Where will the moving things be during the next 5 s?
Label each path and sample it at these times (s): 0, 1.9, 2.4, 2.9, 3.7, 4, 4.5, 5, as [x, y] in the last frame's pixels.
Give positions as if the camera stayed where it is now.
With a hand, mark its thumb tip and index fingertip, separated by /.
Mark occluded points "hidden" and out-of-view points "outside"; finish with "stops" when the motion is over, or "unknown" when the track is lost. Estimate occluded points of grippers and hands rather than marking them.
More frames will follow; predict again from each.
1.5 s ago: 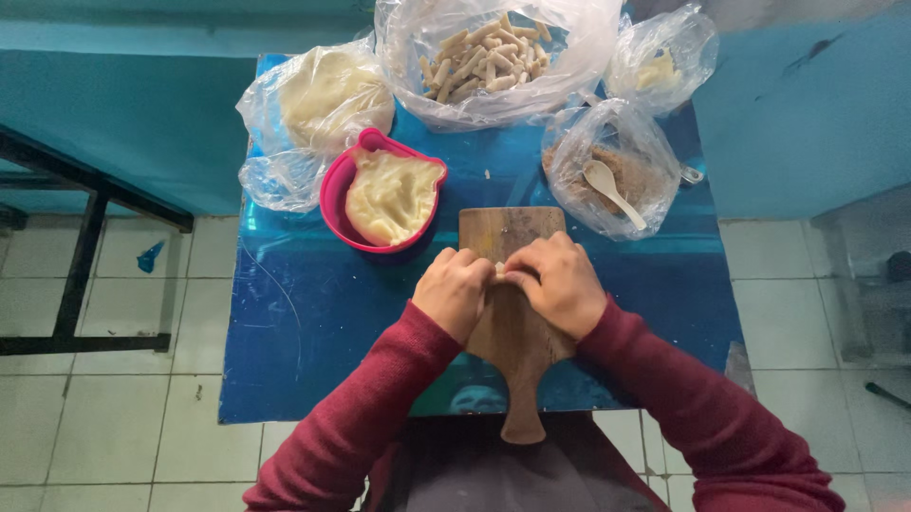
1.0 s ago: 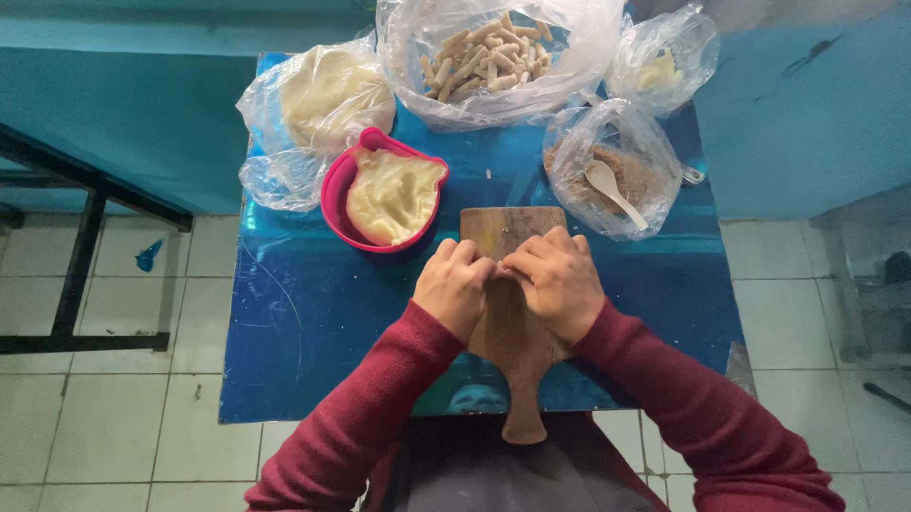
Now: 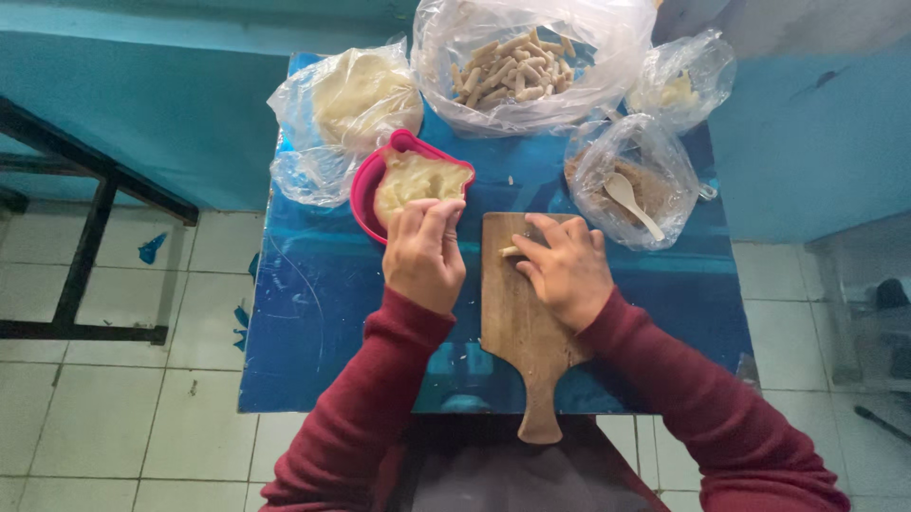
clear plastic bag of round wrappers: [343, 122] [319, 117] [308, 109] [296, 100] [315, 72] [320, 78] [340, 101] [347, 102]
stack of round pastry wrappers: [366, 97] hidden hidden hidden [338, 104] [350, 106] [352, 102] [374, 107]
left hand: [453, 216]/[457, 202] [355, 142]/[350, 147] [348, 141]/[335, 134] [326, 96]/[321, 97] [345, 40]/[345, 46] [360, 78]/[356, 60] [372, 92]/[380, 70] [368, 79]/[343, 21]

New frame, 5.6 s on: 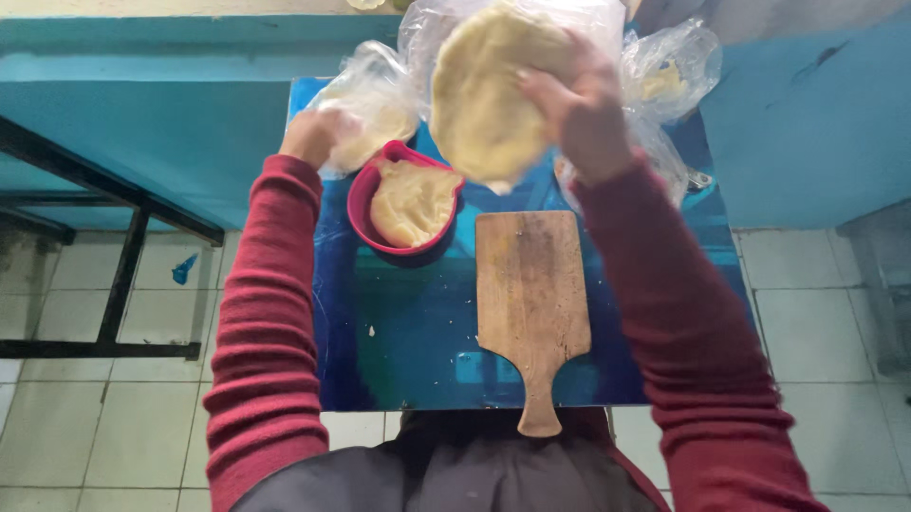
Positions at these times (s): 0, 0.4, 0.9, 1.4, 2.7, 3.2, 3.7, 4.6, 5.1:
clear plastic bag of round wrappers: [364, 111] [355, 113] [349, 88] [344, 116] stops
stack of round pastry wrappers: [495, 94] [560, 266] [548, 274] [539, 270] [528, 270] [526, 270] [525, 266] [521, 267] [495, 289]
thin round pastry wrapper: hidden hidden hidden hidden hidden hidden hidden [529, 269] [518, 289]
left hand: [356, 82]/[354, 74] [354, 141]/[370, 100] [361, 104]/[342, 101] [313, 90]/[268, 70] [499, 289]/[529, 280] [502, 280]/[527, 272] [491, 279]/[529, 273] [502, 289]/[518, 264] [491, 319]/[490, 279]
right hand: [522, 73]/[515, 31] [573, 241]/[553, 218] [563, 248]/[542, 225] [562, 255]/[541, 225] [530, 287]/[528, 276] [522, 304]/[523, 291] [519, 303]/[521, 289] [527, 278]/[530, 266] [542, 274]/[525, 266]

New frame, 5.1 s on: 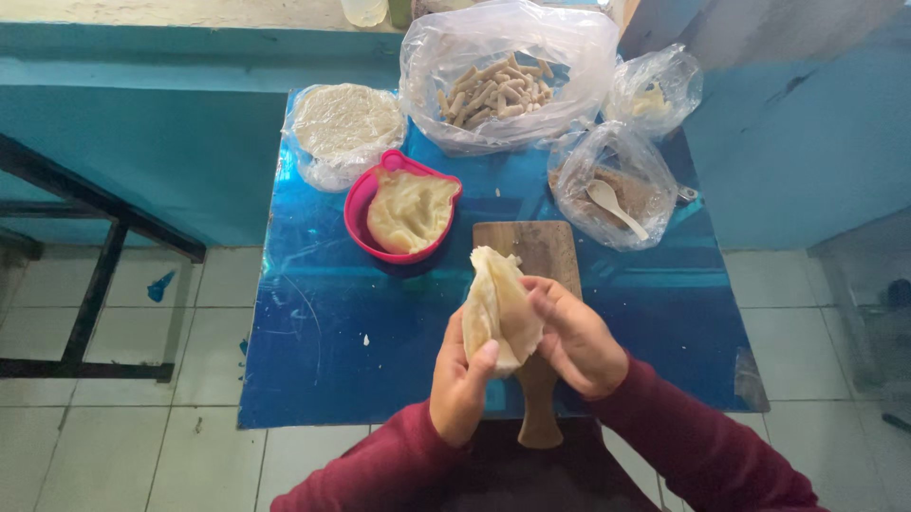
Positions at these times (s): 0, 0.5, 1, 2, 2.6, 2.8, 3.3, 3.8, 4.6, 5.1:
stack of round pastry wrappers: [492, 310] [477, 337] [439, 360] [397, 332] [423, 337] [427, 337] [464, 338] [480, 339] [493, 345] [488, 357]
thin round pastry wrapper: [515, 310] [514, 330] [544, 353] [520, 304] [527, 294] [525, 292] [533, 287] stops
left hand: [489, 341]/[487, 300] [440, 335]/[465, 311] [387, 342]/[422, 321] [342, 350]/[371, 310] [370, 355]/[397, 315] [376, 354]/[401, 315] [403, 350]/[443, 312] [464, 379]/[489, 334] [505, 402]/[493, 341] [496, 402]/[486, 340]
right hand: [539, 296]/[521, 287] [546, 312]/[540, 299] [593, 331]/[560, 323] [525, 368]/[505, 313] [526, 265]/[538, 240] [534, 317]/[536, 296] [514, 378]/[522, 358] [499, 394]/[498, 381] [507, 398]/[514, 380] [523, 361]/[515, 333]

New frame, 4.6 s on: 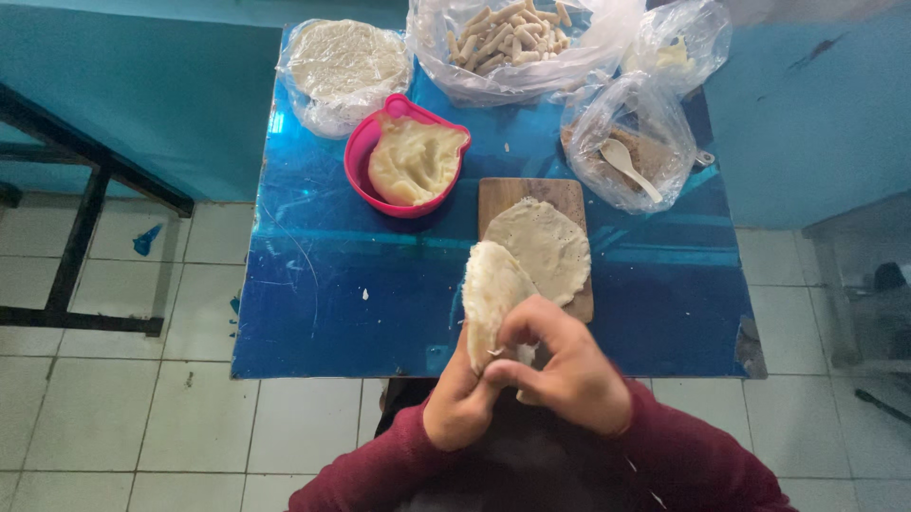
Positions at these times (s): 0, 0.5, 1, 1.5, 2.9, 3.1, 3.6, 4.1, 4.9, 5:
stack of round pastry wrappers: [495, 302] [488, 315] [477, 312] [497, 314] [379, 286] [380, 286] [393, 290] [422, 293] [399, 290] [400, 289]
thin round pastry wrapper: hidden [514, 310] [514, 309] [529, 316] [536, 244] [534, 246] [531, 253] [530, 254] [521, 251] [520, 252]
left hand: [504, 359]/[494, 298] [495, 359]/[487, 298] [468, 354]/[470, 297] [491, 372]/[494, 294] [356, 335]/[341, 276] [360, 334]/[345, 279] [373, 338]/[357, 280] [391, 338]/[389, 277] [364, 333]/[366, 280] [366, 332]/[370, 280]
right hand: [507, 353]/[515, 337] [525, 318]/[517, 292] [552, 289]/[524, 278] [543, 295]/[523, 277] [528, 308]/[521, 250] [542, 300]/[543, 277] [548, 308]/[547, 297] [563, 292]/[558, 266] [507, 300]/[511, 289] [527, 285]/[531, 274]

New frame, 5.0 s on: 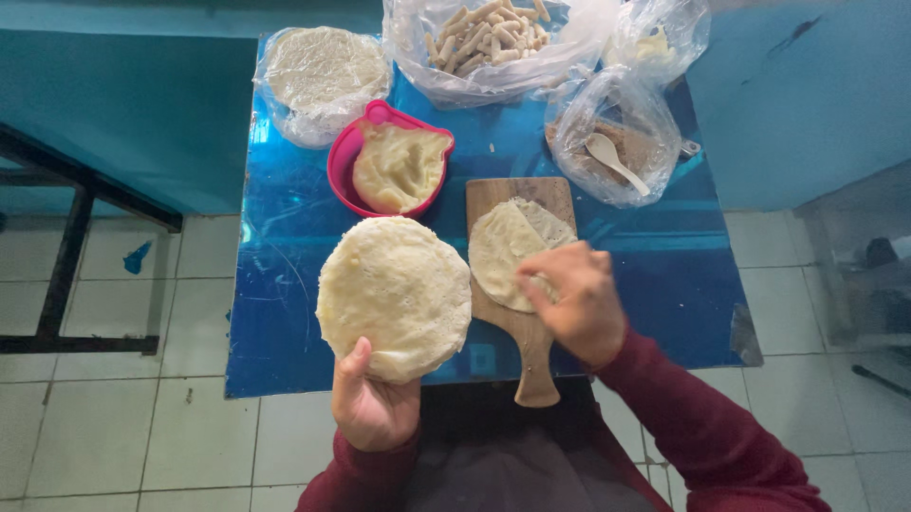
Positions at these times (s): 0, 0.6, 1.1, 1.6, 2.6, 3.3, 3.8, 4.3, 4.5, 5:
stack of round pastry wrappers: [393, 297] [417, 298] [416, 295] [410, 297] [361, 300] [408, 297] [407, 292] [414, 293] [441, 287] [506, 285]
thin round pastry wrapper: [511, 252] [524, 254] [524, 247] [531, 249] [512, 254] [523, 251] [525, 244] [525, 247] [527, 213] [527, 213]
left hand: [360, 343]/[362, 289] [381, 339]/[389, 284] [383, 337]/[388, 284] [375, 338]/[382, 286] [329, 346]/[327, 293] [373, 333]/[378, 285] [376, 331]/[381, 282] [384, 330]/[386, 282] [419, 325]/[426, 277] [499, 329]/[494, 269]
right hand: [521, 285]/[524, 273] [559, 247]/[560, 243] [553, 251]/[551, 247] [569, 238]/[569, 239] [544, 217]/[539, 219] [551, 219]/[559, 217] [510, 290]/[518, 279] [497, 300]/[509, 284] [492, 338]/[502, 316] [526, 300]/[533, 288]

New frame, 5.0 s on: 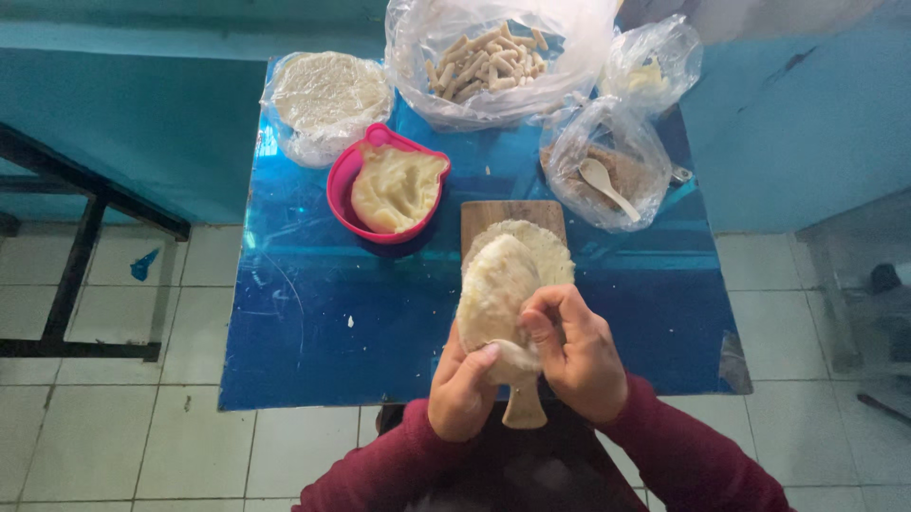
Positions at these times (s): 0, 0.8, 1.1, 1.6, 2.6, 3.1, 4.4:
stack of round pastry wrappers: [500, 306] [511, 326] [472, 325] [393, 325] [395, 307] [453, 286] [469, 278]
thin round pastry wrapper: hidden [531, 302] [543, 275] [554, 207] [510, 267] [515, 234] [515, 234]
left hand: [492, 350]/[489, 290] [493, 330]/[496, 262] [437, 329]/[452, 265] [353, 338]/[362, 287] [356, 327]/[362, 277] [418, 322]/[435, 267] [474, 324]/[454, 261]
right hand: [519, 322]/[526, 310] [536, 277]/[538, 278] [575, 220]/[561, 233] [532, 249]/[531, 229] [515, 258]/[511, 251] [487, 265]/[493, 252] [490, 313]/[489, 309]

